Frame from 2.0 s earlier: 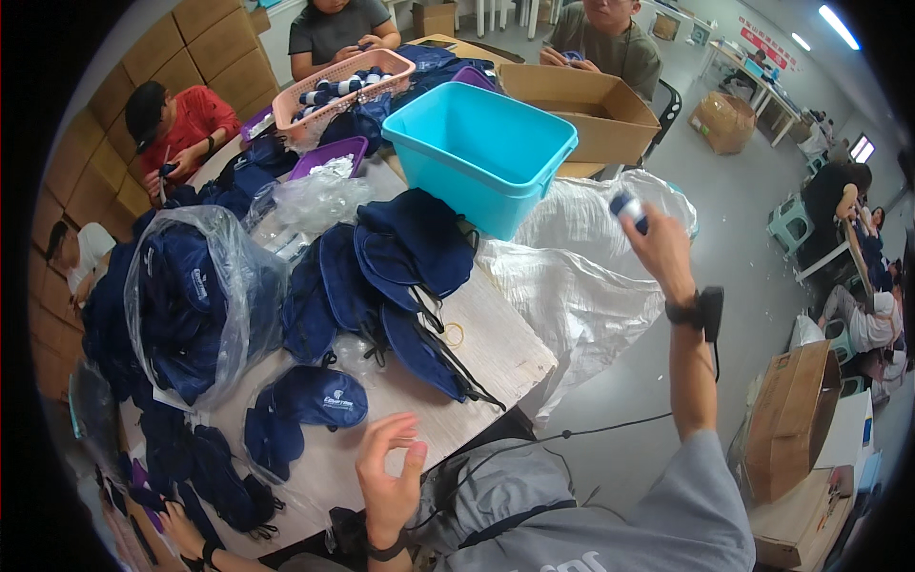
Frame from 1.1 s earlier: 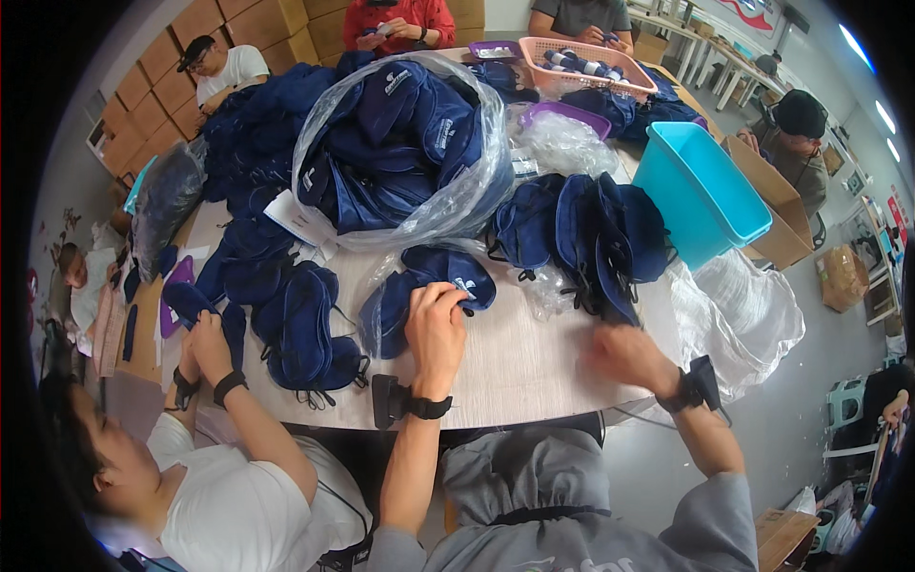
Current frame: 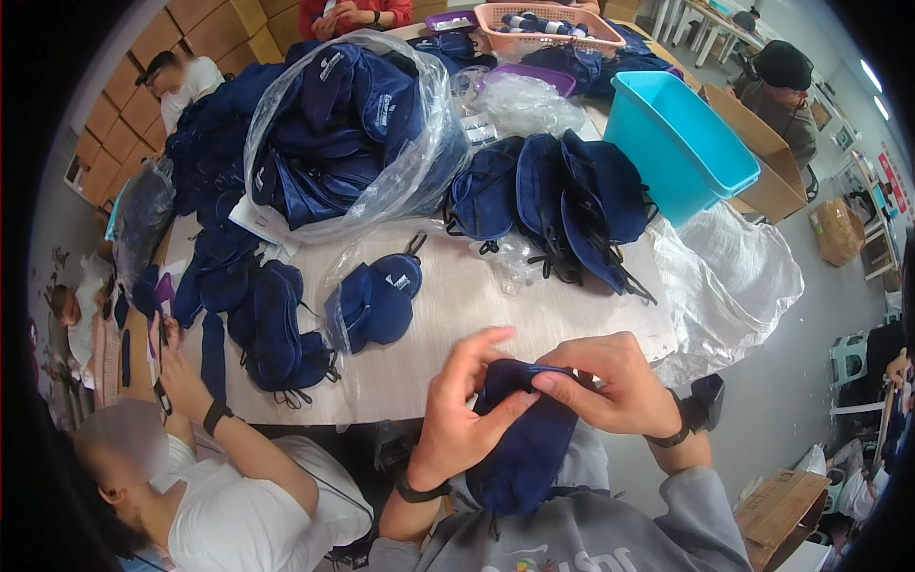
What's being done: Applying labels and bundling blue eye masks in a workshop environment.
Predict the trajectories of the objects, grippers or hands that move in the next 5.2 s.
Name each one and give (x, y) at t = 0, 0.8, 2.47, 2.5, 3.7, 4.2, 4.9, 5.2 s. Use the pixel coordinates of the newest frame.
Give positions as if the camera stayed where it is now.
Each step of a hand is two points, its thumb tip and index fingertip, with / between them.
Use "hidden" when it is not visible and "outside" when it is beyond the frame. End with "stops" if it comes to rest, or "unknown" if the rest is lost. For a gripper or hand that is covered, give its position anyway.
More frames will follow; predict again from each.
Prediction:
navy eye mask with black straps: (523, 436) (538, 322) (570, 358) (570, 357) (458, 353) (441, 371) (474, 355) (460, 332)
left hand: (538, 395)/(524, 350) (526, 413)/(493, 378) (543, 373)/(530, 336) (542, 373)/(532, 339) (482, 363)/(477, 357) (463, 357)/(457, 350) (476, 357)/(465, 339) (417, 363)/(388, 331)
right hand: (540, 381)/(541, 370) (586, 287)/(586, 285) (543, 382)/(563, 369) (545, 379)/(563, 366) (489, 361)/(504, 350) (551, 547)/(543, 541) (465, 325)/(480, 293) (468, 309)/(482, 278)

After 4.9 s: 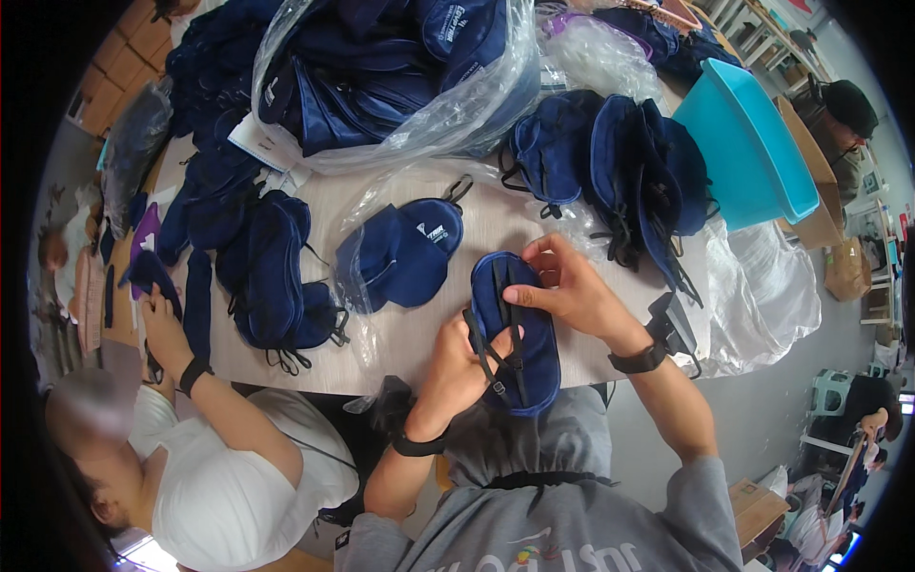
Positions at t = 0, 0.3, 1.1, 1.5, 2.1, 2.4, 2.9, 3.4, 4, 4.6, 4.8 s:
navy eye mask with black straps: (515, 333) (501, 303) (495, 278) (471, 272) (452, 261) stops
navy sock with grip sole: (392, 260) (392, 260) (392, 260) (392, 260) (392, 260) (392, 260) (392, 260) (392, 260) (373, 227) (540, 383) (546, 319)
left hand: (513, 333)/(501, 309) (441, 330)/(411, 289) (487, 296)/(478, 257) (461, 272)/(446, 221) (424, 260)/(418, 241) (352, 237)/(352, 220) (337, 322)/(321, 313) (352, 319)/(340, 306) (380, 264)/(376, 243) (488, 367)/(474, 332) (525, 295)/(505, 265)
right hand: (506, 295)/(524, 258) (509, 275)/(530, 242) (501, 312)/(497, 268) (526, 242)/(536, 214) (607, 319)/(604, 283) (605, 318)/(594, 316) (551, 369)/(540, 343) (497, 385)/(486, 354) (518, 386)/(504, 356) (630, 370)/(550, 279) (559, 287)/(564, 272)

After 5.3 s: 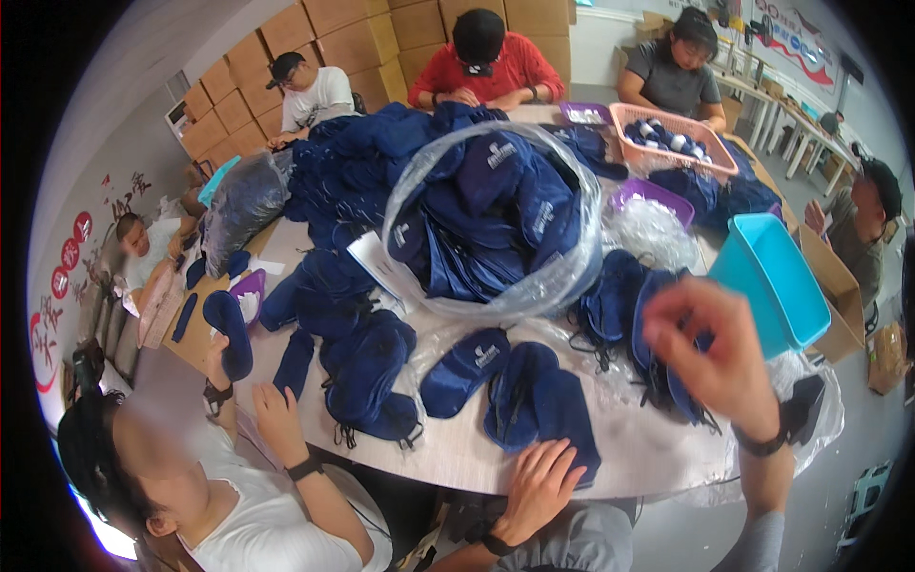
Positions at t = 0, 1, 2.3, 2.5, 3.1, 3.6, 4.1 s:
navy sock with grip sole: (565, 426) hidden (547, 432) stops
bunch of navy socks: hidden (393, 127) (656, 301) stops
navy sock with grip sole: hidden hidden hidden hidden (751, 287) (624, 463) (594, 445)
left hand: (582, 469)/(574, 450) (310, 429)/(306, 408) (547, 463)/(541, 455) (548, 459)/(540, 445) (552, 486)/(547, 464) (534, 483)/(530, 463) (592, 519)/(603, 493)
right hand: (651, 330)/(653, 318) (391, 146)/(379, 137) (691, 302)/(705, 263) (728, 371)/(730, 357) (764, 280)/(762, 281) (634, 461)/(651, 439) (581, 422)/(593, 376)

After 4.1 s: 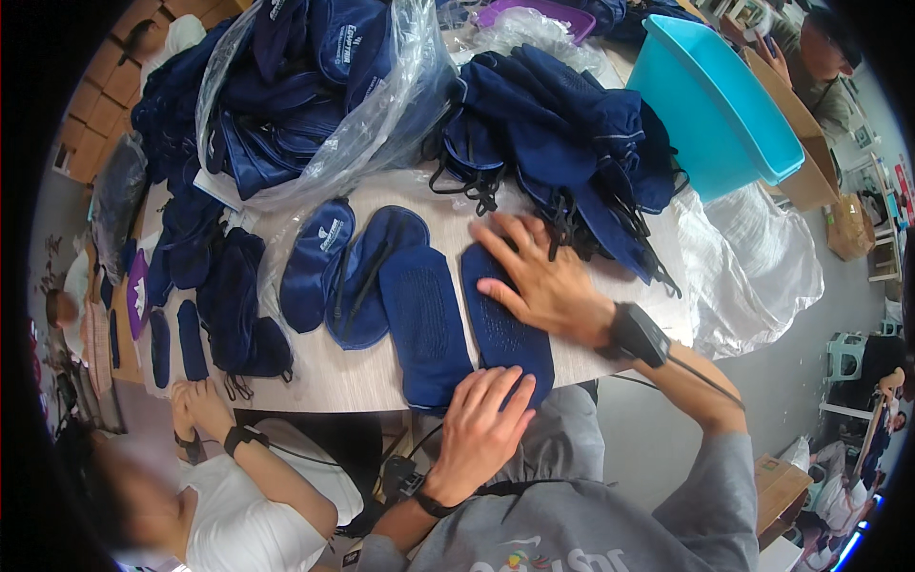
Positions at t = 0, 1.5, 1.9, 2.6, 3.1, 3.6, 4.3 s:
navy sock with grip sole: (506, 322) (488, 317) (490, 324) (505, 315) (497, 322) stops
left hand: (530, 417)/(533, 384) (448, 388)/(423, 363) (492, 432)/(468, 396) (516, 407)/(528, 381) (484, 417)/(497, 404) (500, 394)/(500, 374) (476, 471)/(469, 473)
right hand: (482, 293)/(484, 230) (537, 304)/(513, 277) (509, 254)/(489, 211) (512, 280)/(500, 242) (483, 304)/(479, 241) (483, 308)/(476, 242) (488, 298)/(487, 244)

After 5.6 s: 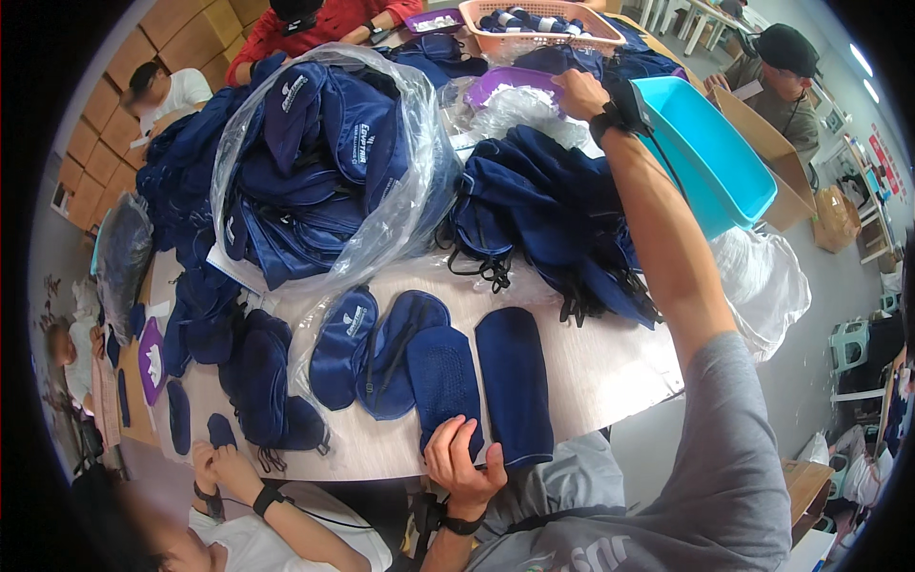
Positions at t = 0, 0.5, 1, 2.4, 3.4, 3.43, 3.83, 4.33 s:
left hand: (496, 442)/(469, 424) (535, 476)/(532, 460) (514, 467)/(515, 456) (519, 455)/(501, 407) (542, 460)/(547, 422) (537, 456)/(546, 420) (498, 453)/(493, 444) (501, 452)/(463, 424)
right hand: (556, 92)/(549, 76) (545, 315)/(565, 307) (517, 333)/(529, 323) (492, 303)/(508, 287) (487, 338)/(475, 290) (487, 335)/(476, 288) (554, 383)/(521, 357) (514, 323)/(499, 281)

